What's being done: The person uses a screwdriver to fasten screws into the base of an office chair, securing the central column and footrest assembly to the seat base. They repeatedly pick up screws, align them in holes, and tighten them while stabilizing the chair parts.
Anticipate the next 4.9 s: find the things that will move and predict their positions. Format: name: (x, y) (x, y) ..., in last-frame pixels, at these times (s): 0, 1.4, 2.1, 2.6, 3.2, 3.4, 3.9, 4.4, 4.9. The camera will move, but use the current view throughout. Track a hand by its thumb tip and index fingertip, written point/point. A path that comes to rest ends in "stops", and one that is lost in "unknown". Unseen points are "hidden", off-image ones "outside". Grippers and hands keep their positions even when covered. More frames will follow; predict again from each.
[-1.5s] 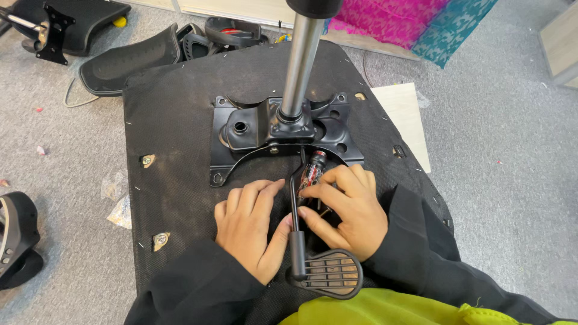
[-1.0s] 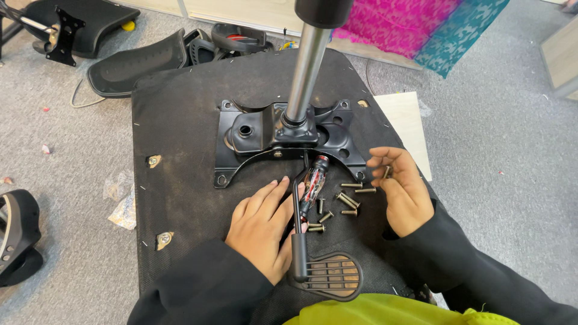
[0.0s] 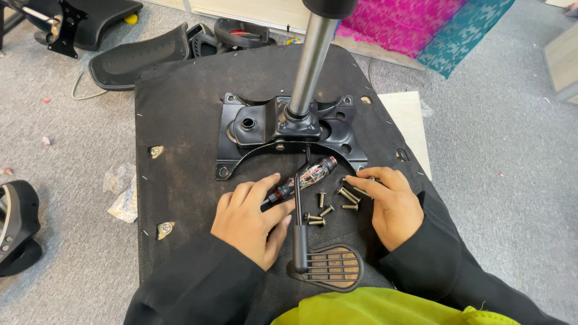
bunch of metal screws: (332, 202) (322, 203) (333, 198) (333, 196) (367, 175) (384, 158) (312, 194) (279, 198) (202, 183)
left hand: (285, 221)/(294, 203) (279, 196)/(284, 179) (272, 194)/(281, 175) (276, 198)/(275, 171) (222, 165)/(238, 151) (261, 162)/(285, 143) (284, 156)/(331, 144) (262, 162)/(284, 147) (189, 152)/(191, 163)
right hand: (381, 196)/(351, 178) (309, 206)/(311, 190) (314, 190)/(323, 185) (316, 188)/(328, 186) (353, 147)/(353, 161) (367, 117)/(371, 137) (276, 182)/(281, 181) (296, 198)/(293, 185) (337, 197)/(324, 173)

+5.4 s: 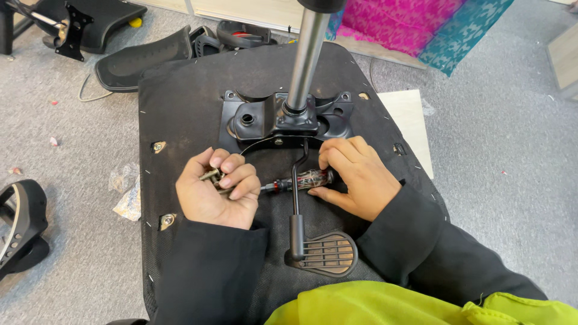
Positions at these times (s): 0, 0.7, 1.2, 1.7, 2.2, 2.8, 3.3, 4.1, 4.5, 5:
screwdriver with red and black patterned handle: (294, 182) (394, 158) (324, 115) (254, 187) (212, 184) (222, 172) (236, 183) (202, 180) (214, 179) (220, 181)
bunch of metal screws: (218, 178) (215, 179) (238, 167) (226, 161) hidden hidden hidden hidden hidden hidden
left hand: (211, 150)/(213, 166) (197, 149)/(204, 169) (220, 123)/(227, 137) (208, 131)/(230, 161) (174, 139)/(193, 169) (183, 145)/(198, 170) (202, 145)/(214, 171) (150, 156)/(176, 180) (160, 157)/(185, 175) (164, 160)/(193, 180)
right hand: (315, 192)/(321, 166) (437, 123)/(412, 144) (389, 115)/(350, 118) (282, 224)/(269, 186) (337, 157)/(343, 131) (310, 142)/(318, 114) (289, 51)/(291, 47) (272, 40)/(296, 59) (271, 34)/(292, 60) (278, 31)/(290, 55)

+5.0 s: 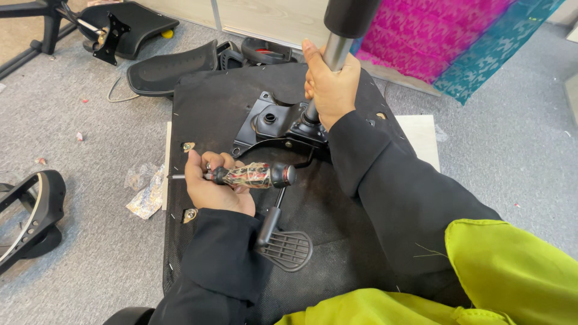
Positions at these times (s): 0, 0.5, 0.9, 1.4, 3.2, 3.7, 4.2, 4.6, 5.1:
screwdriver with red and black patterned handle: (238, 175) (244, 185) (238, 193) (239, 193) (232, 188) (236, 186) (237, 182) (234, 185) (233, 220)
left hand: (189, 150)/(214, 171) (212, 160)/(222, 181) (210, 161)/(216, 182) (208, 164)/(218, 184) (200, 160)/(210, 184) (200, 161)/(211, 185) (201, 159)/(212, 181) (199, 157)/(211, 182) (212, 151)/(217, 192)
right hand: (306, 43)/(315, 65) (293, 124)/(302, 104) (305, 151)/(304, 99) (304, 148)/(303, 95) unknown

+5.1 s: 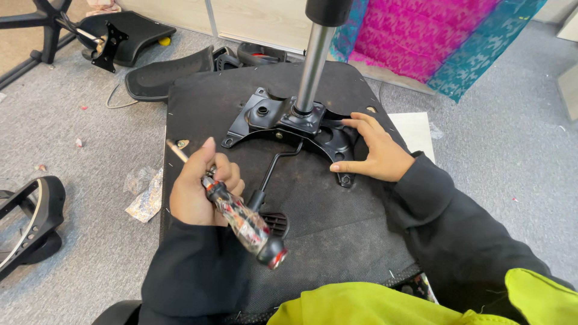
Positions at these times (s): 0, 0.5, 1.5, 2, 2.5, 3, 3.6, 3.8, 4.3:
screwdriver with red and black patterned handle: (230, 208) (261, 239) (244, 245) (269, 242) (282, 239) (278, 211) (238, 254) (226, 257) (228, 220)
bunch of metal screws: hidden (270, 195) (246, 199) (262, 197) hidden hidden (240, 217) (220, 218) hidden
left hand: (209, 142)/(214, 181) (281, 159)/(268, 212) (248, 157)/(243, 214) (262, 157)/(267, 213) (270, 166)/(274, 209) (265, 156)/(270, 192) (250, 189)/(236, 229) (230, 186)/(218, 230) (219, 165)/(219, 202)
right hand: (337, 172)/(344, 123) (333, 167)/(354, 117) (328, 171)/(364, 121) (323, 172)/(366, 131) (314, 171)/(365, 135) (324, 163)/(363, 139) (334, 164)/(364, 140) (331, 190)/(360, 142) (331, 180)/(362, 144)

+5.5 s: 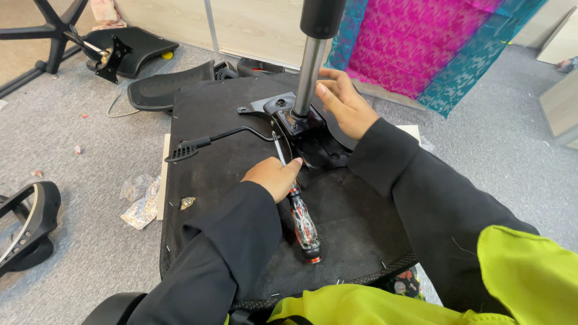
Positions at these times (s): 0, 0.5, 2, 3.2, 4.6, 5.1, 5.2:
screwdriver with red and black patterned handle: (297, 203) (296, 194) (257, 190) (257, 198) stops
left hand: (298, 160)/(286, 185) (295, 153)/(282, 161) (284, 155)/(267, 170) (281, 160)/(264, 176) stops
right hand: (321, 92)/(319, 80) (306, 84)/(308, 52) (310, 134)/(329, 116) (325, 158)/(337, 167) stops

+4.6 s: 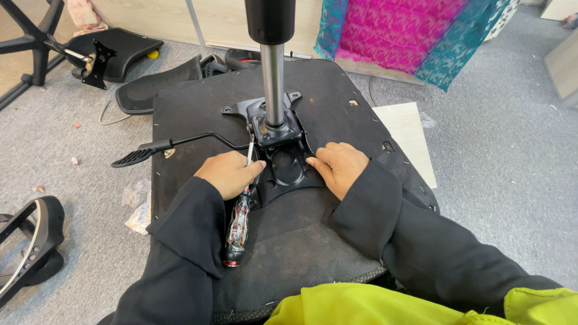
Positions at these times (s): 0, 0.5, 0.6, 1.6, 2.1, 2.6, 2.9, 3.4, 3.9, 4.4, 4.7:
right hand: (310, 160)/(323, 166) (309, 161)/(322, 166) (309, 161)/(322, 166) (300, 153)/(312, 131) (298, 142)/(293, 104) (300, 142)/(293, 104) (300, 142)/(292, 102) (300, 142)/(292, 102) (297, 143)/(293, 103) (298, 142)/(297, 108) (301, 143)/(297, 121)

